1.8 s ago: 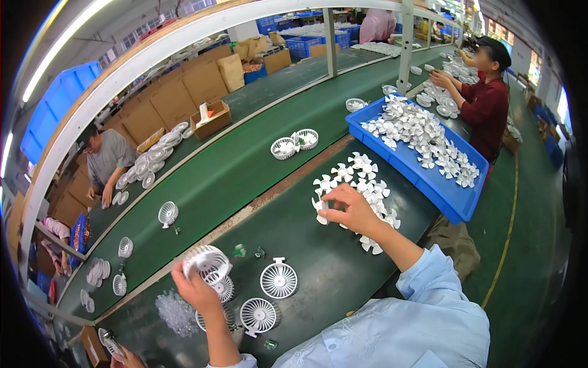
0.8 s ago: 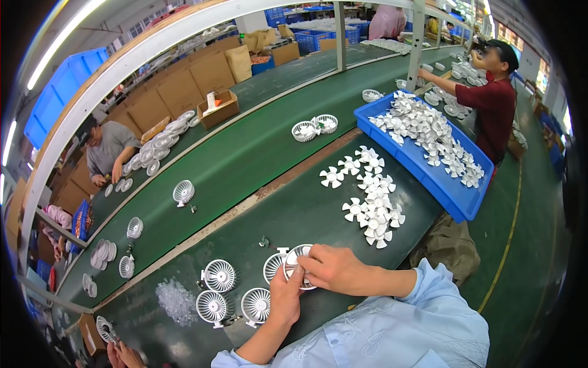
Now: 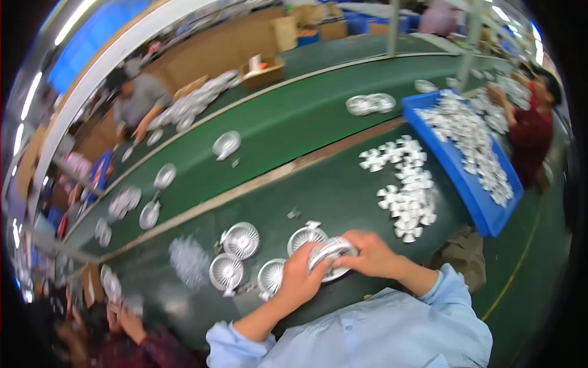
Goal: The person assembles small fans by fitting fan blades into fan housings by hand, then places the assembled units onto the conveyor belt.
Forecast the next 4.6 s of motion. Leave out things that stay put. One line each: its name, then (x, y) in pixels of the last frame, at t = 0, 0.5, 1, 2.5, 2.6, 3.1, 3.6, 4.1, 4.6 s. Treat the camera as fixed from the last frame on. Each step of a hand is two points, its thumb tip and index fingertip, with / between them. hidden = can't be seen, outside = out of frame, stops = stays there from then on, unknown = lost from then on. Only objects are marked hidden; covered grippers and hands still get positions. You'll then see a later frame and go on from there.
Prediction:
white fan housing: (333, 255) (351, 113) stops
white fan housing: (227, 144) (227, 144) (250, 126) (317, 231) (318, 237) (315, 237) (316, 231) (322, 230) (327, 231)
white fan blade: (333, 257) (345, 108) stops
white fan blade: (390, 198) (390, 198) (390, 198) (363, 225) (357, 236) (354, 250) (356, 248) (353, 228) (329, 232)
left hand: (327, 260)/(321, 246) (260, 193)/(249, 180) (242, 157)/(239, 147) (298, 219)/(303, 215) (309, 228)/(311, 219) (316, 232)/(318, 224) (314, 231)/(315, 220) (303, 224)/(319, 225) (324, 235)/(322, 227)
right hand: (336, 266)/(335, 247) (337, 183)/(335, 180) (329, 244)/(328, 237) (368, 230)/(368, 222) (360, 240)/(360, 227) (356, 255)/(352, 243) (361, 257)/(356, 246) (360, 243)/(358, 221) (332, 247)/(329, 225)

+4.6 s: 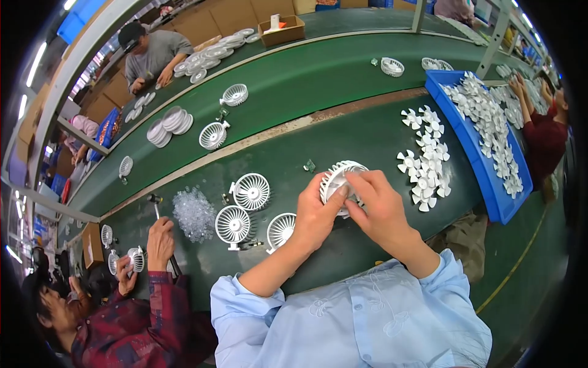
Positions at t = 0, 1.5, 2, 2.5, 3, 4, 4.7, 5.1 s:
white fan housing: (345, 187) (394, 78) stops
white fan housing: (212, 135) (235, 125) (258, 152) stops
white fan housing: (235, 95) (235, 95) (288, 66) (343, 87) (364, 136) (371, 204) (365, 207) (339, 198)
white fan blade: (345, 189) (394, 77) stops
white fan blade: hidden hidden (420, 141) (429, 136) (408, 171) (399, 206) (362, 201) (335, 198)
left hand: (345, 186)/(343, 178) (240, 142)/(238, 132) (272, 103)/(266, 85) (308, 116)/(309, 115) (342, 132)/(343, 123) (328, 188)/(330, 182) (342, 193)/(347, 193) (343, 194)/(340, 184)
right hand: (352, 200)/(352, 175) (392, 174)/(389, 161) (375, 185)/(370, 173) (384, 170)/(383, 159) (377, 193)/(375, 186) (377, 207)/(379, 198) (350, 214)/(352, 198) (352, 208)/(352, 185)

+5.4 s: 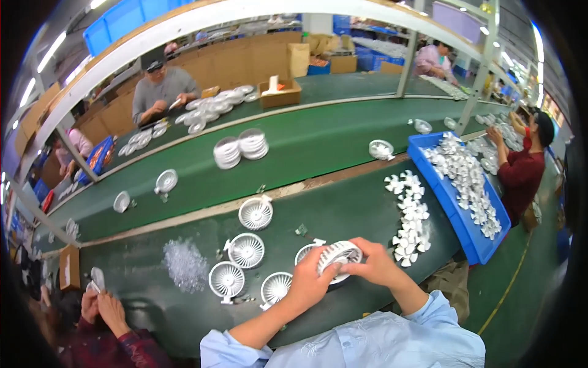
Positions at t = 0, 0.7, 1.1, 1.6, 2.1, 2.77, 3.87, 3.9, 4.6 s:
white fan housing: (255, 213) (255, 213) (255, 213) (282, 215) (298, 222) (321, 235) (331, 244) (329, 244) (341, 235)
white fan housing: (339, 259) (419, 135) stops
white fan blade: (338, 260) (363, 160) stops
white fan blade: hidden hidden (405, 176) (387, 198) (374, 236) (375, 242) (330, 244) (329, 245) (340, 234)
left hand: (337, 262)/(331, 249) (335, 267)/(331, 243) (298, 241)/(290, 216) (289, 230)/(289, 227) (281, 217)/(280, 210) (315, 230)/(323, 228) (328, 244)/(326, 237) (327, 245)/(325, 237) (326, 251)/(320, 231)
right hand: (344, 269)/(347, 246) (371, 184)/(369, 183) (409, 191)/(411, 183) (390, 193)/(386, 187) (378, 235)/(375, 227) (383, 249)/(379, 234) (335, 257)/(333, 241) (335, 257)/(335, 240) (344, 235)/(348, 235)

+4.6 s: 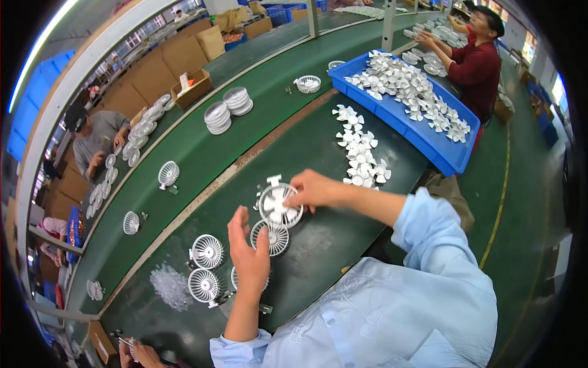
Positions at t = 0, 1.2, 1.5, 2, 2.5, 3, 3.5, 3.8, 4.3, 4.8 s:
white fan housing: (280, 205) (296, 82) stops
white fan housing: (270, 237) (270, 237) (274, 239) (264, 241) (288, 231) (265, 244) (278, 240) (281, 240) (253, 99) (253, 99)
white fan blade: (279, 204) (296, 82) stops
white fan blade: (344, 113) (314, 200) (306, 205) (327, 209) (297, 227) (267, 244) (278, 242) (280, 240) (252, 98) (252, 98)
white fan blade: hidden hidden hidden hidden hidden hidden (337, 132) (337, 132) (323, 154) (310, 176)
left hand: (266, 230)/(252, 213) (278, 237)/(271, 227) (252, 236)/(252, 229) (242, 234)/(240, 227) (265, 231)/(278, 230) (279, 241)/(271, 231) (285, 245)/(275, 235) (284, 244)/(269, 232) (285, 245)/(273, 231) outside/(335, 351)
right hand: (284, 204)/(291, 201) (322, 181)/(329, 180) (312, 211)/(306, 201) (311, 226)/(312, 214) (310, 244)/(302, 227) (298, 241)/(288, 220) (296, 248)/(292, 229) (291, 236)/(291, 226) (324, 136)/(324, 122) (319, 174)/(309, 164)

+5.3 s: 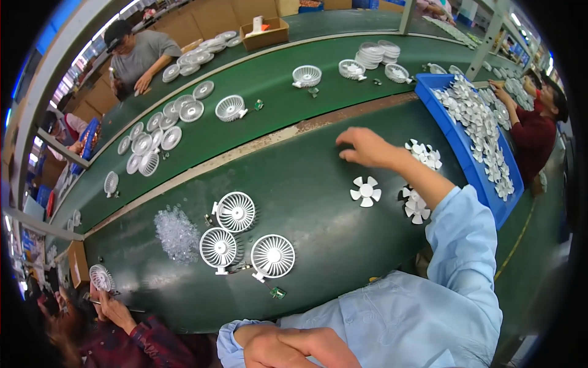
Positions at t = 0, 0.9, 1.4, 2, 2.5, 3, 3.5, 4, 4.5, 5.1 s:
white fan housing: (307, 75) (305, 84) (300, 191) stops
white fan housing: (230, 108) (230, 108) (230, 108) (305, 121) (341, 163) (341, 163) (341, 163) (341, 163) (330, 183) (322, 224)
white fan housing: (148, 163) (148, 163) (148, 163) (148, 163) (148, 163) (192, 134) (217, 152) (228, 180) stops
white fan blade: (366, 191) (366, 191) (366, 191) (366, 191) (366, 191) (366, 191) (366, 191) (366, 191) (359, 208) (397, 185)
left hand: outside (259, 312)/(291, 310) (301, 284)/(318, 280) (324, 269)/(340, 260) (230, 176)/(215, 153) (205, 141)/(184, 131) (227, 162)/(204, 146) (316, 162)/(305, 143) (305, 174)/(308, 175) (302, 208)/(314, 205)
right hand: (348, 156)/(343, 143) (321, 98)/(318, 93) (266, 134)/(262, 130) (323, 142)/(319, 138) (342, 253)/(344, 250) (338, 253)/(340, 250) (342, 253)/(344, 249) (337, 251)/(339, 247) (363, 206)/(360, 191) (392, 194)/(394, 176)

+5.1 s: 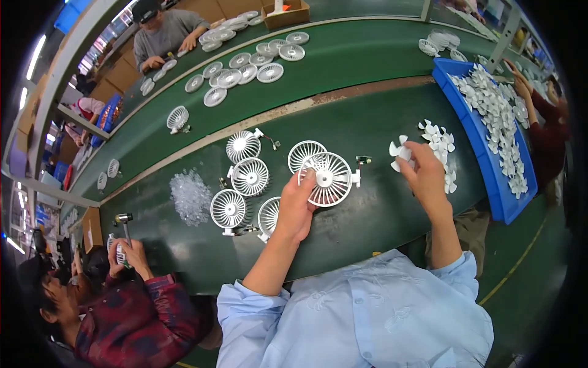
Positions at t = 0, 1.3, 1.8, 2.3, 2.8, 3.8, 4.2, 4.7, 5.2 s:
white fan housing: (272, 216) (272, 216) (272, 216) (272, 216) (272, 216) (272, 216) (272, 216) (279, 223) (328, 188)
white fan housing: (306, 157) (306, 157) (332, 174) (342, 192) (345, 195) (331, 187) (327, 161) (360, 60) (360, 60)
white fan housing: (325, 178) (353, 187) (392, 62) stops
white fan blade: (402, 154) (349, 186) (392, 61) stops
white fan blade: hidden (428, 127) (408, 133) (390, 138) (376, 171) (325, 185) (325, 160) (361, 59) (361, 59)
left hand: (310, 170)/(322, 169) (336, 194)/(328, 180) (339, 202)/(330, 180) (331, 191)/(325, 172) (329, 188)/(327, 181) (332, 188)/(327, 179) (322, 187)/(306, 164) (273, 208)/(271, 198) (319, 178)/(324, 175)
right hand: (399, 166)/(402, 148) (344, 200)/(348, 180) (413, 113)/(419, 100) (393, 146)/(389, 134) (384, 179)/(376, 164) (346, 192)/(346, 170) (337, 160)/(340, 156) (430, 126)/(432, 119) (431, 128)/(431, 120)

